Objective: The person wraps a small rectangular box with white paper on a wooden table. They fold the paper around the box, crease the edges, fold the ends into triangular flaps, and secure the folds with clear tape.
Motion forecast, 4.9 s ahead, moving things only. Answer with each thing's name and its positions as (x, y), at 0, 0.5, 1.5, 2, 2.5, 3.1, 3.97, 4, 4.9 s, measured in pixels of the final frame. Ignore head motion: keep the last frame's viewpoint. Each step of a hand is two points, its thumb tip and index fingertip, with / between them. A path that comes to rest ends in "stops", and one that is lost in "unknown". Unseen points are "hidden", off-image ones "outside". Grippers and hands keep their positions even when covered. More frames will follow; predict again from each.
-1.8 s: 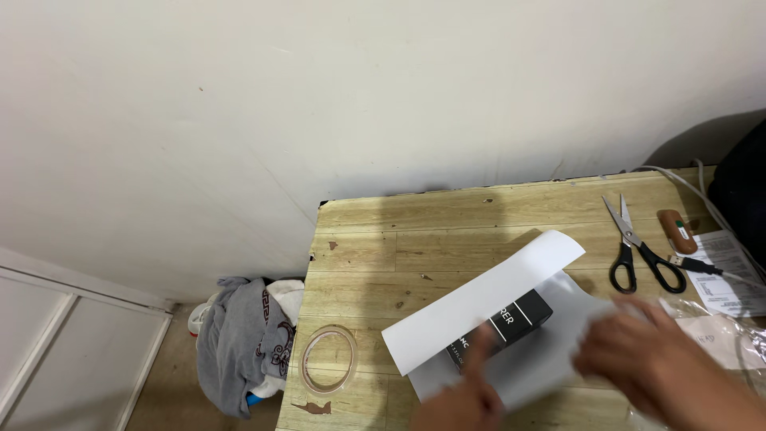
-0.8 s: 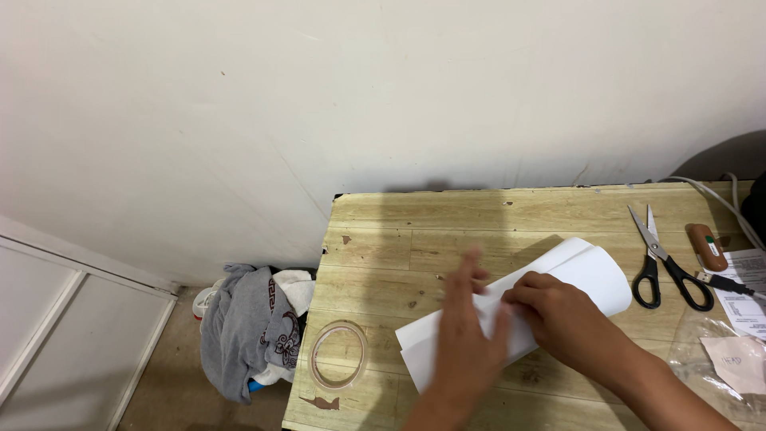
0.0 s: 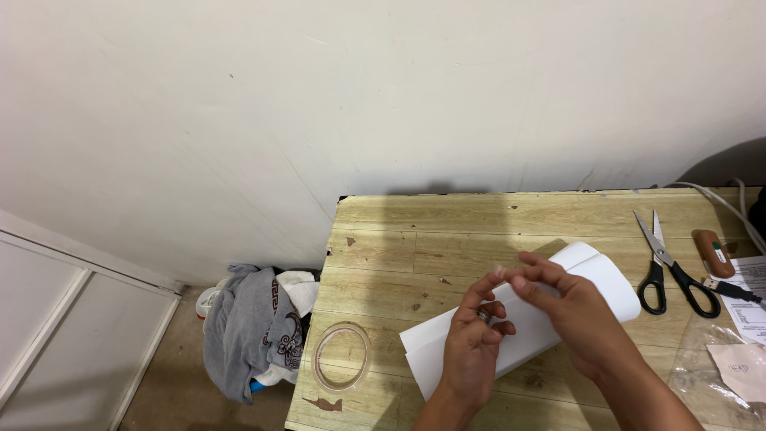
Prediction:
white wrapping paper: (522, 321) (517, 322) (518, 320) (517, 319) (517, 320) (517, 319) (519, 324) (519, 324) (497, 315)
small piece of clear tape: (499, 271) (521, 278) (507, 290) (503, 291) hidden hidden hidden hidden hidden
left hand: (495, 339)/(501, 276) (499, 323)/(478, 295) (499, 320)/(479, 298) (498, 319)/(479, 297) (500, 318)/(479, 297) (499, 317)/(479, 295) (461, 299)/(472, 300) (459, 300)/(470, 301) (462, 366)/(463, 331)
right hand: (521, 282)/(510, 275) (527, 282)/(528, 296) (502, 295)/(519, 301) (504, 291)/(516, 295) (505, 296)/(520, 297) (502, 298)/(540, 284) (558, 378)/(559, 341) (555, 372)/(558, 339) (554, 380)/(542, 337)

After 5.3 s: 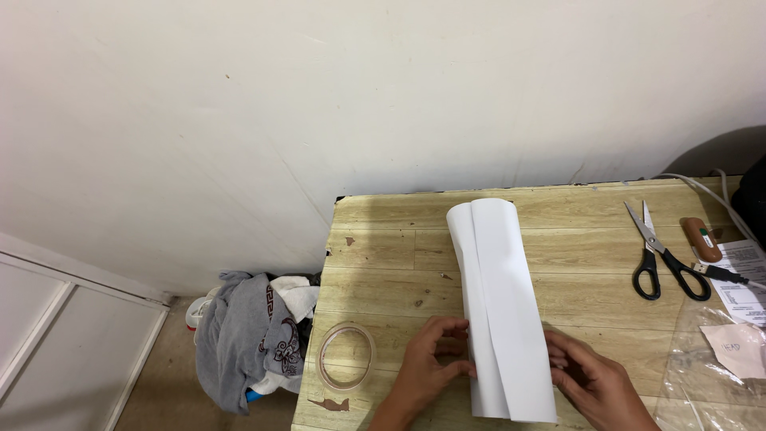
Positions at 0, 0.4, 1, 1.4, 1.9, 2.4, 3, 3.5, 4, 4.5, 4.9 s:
left hand: (478, 369)/(469, 324) (486, 372)/(465, 316) (496, 408)/(459, 310) (472, 388)/(464, 329) (503, 400)/(465, 327) (510, 392)/(500, 346) (497, 385)/(470, 338) (486, 413)/(441, 372) outside/(512, 374) (512, 409)/(506, 381) (530, 407)/(512, 364)
right hand: (548, 373)/(545, 330) (541, 373)/(542, 324) (545, 377)/(558, 311) (526, 369)/(535, 297) (511, 354)/(516, 308) (516, 367)/(539, 294) (519, 353)/(515, 326) (519, 356)/(539, 299) (522, 363)/(533, 283) (526, 361)/(522, 302) (534, 362)/(519, 308)

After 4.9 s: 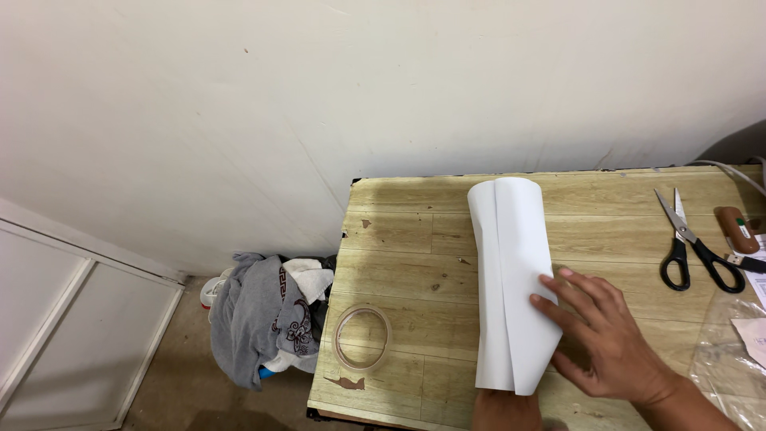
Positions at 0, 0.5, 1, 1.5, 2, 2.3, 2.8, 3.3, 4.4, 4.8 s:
left hand: (541, 398)/(524, 355) (563, 408)/(520, 345) (563, 409)/(519, 342) (556, 422)/(534, 381) (476, 343)/(475, 327) (488, 346)/(480, 326) (494, 357)/(479, 340) (494, 370)/(487, 350) (511, 370)/(476, 329) (473, 353)/(483, 331)
right hand: (549, 353)/(535, 298) (546, 337)/(533, 297) (549, 337)/(531, 301) (546, 338)/(529, 300) (532, 339)/(531, 301) (532, 340)/(532, 302) (527, 342)/(528, 299) (511, 345)/(520, 304) (531, 343)/(487, 317) (537, 352)/(524, 306)

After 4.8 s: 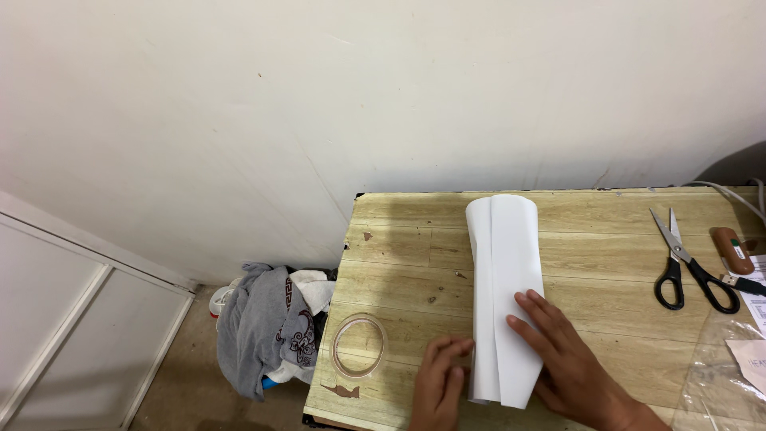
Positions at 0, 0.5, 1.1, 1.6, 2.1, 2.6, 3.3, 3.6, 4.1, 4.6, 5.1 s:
left hand: (461, 363)/(471, 341) (478, 355)/(481, 322) (475, 368)/(498, 321) (476, 368)/(498, 320) (490, 369)/(494, 317) (500, 351)/(495, 313) (482, 353)/(504, 317) (482, 374)/(485, 306) (491, 378)/(461, 332) (515, 390)/(464, 339) (488, 391)/(490, 367)
right hand: (524, 364)/(510, 317) (526, 356)/(516, 334) (503, 354)/(517, 322) (494, 354)/(506, 314) (514, 366)/(508, 337) (510, 393)/(506, 341) (519, 374)/(513, 336) (544, 397)/(545, 328) (570, 361)/(597, 309) (522, 358)/(505, 320) (530, 357)/(508, 329)

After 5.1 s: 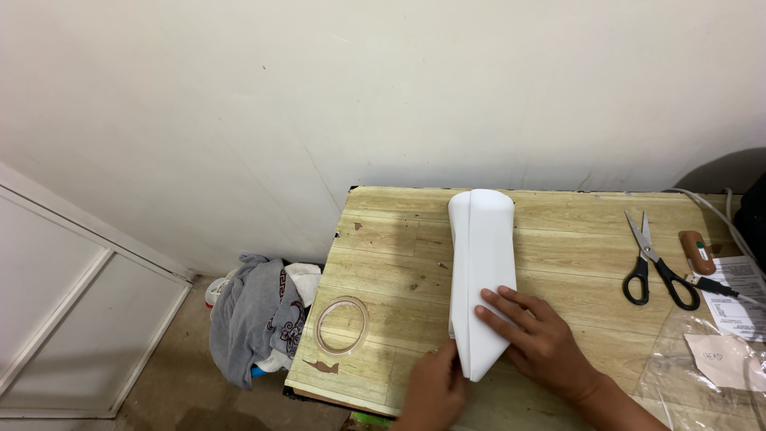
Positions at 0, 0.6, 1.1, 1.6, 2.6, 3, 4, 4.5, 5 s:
white wrapping paper: (482, 283) (477, 283) (472, 280) (474, 287) (461, 285) stops
left hand: (460, 368)/(464, 346) (463, 328)/(475, 296) (465, 329)/(471, 300) (461, 342)/(477, 302) (436, 296)/(439, 297) (461, 352)/(430, 303) (453, 370)/(429, 313) (440, 365)/(430, 314) (433, 366)/(421, 316)
right hand: (498, 336)/(478, 307) (504, 367)/(486, 307) (492, 369)/(479, 309) (514, 364)/(524, 311) (490, 344)/(461, 303) (495, 341)/(507, 306) (473, 396)/(465, 367) (480, 385)/(470, 361) (481, 386)/(475, 367)

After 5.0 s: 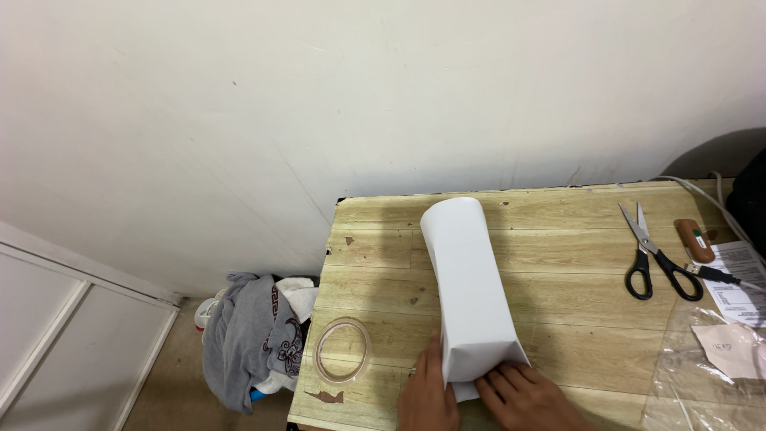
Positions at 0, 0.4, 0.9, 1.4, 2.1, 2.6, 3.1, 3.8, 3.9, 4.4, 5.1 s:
left hand: (445, 384)/(429, 331) (460, 408)/(464, 358) (472, 418)/(450, 367) (464, 396)/(436, 377) (453, 364)/(441, 339) (455, 370)/(439, 343) (480, 358)/(465, 316) (472, 356)/(475, 321) stops
right hand: (496, 399)/(487, 379) (496, 399)/(490, 387) (492, 378)/(487, 368) (483, 410)/(490, 375) (482, 373)/(488, 376) (488, 360)/(488, 358) (489, 355)/(481, 336) (530, 358)/(524, 327) (532, 373)/(511, 356) (530, 365)/(495, 363) (525, 394)/(500, 369)

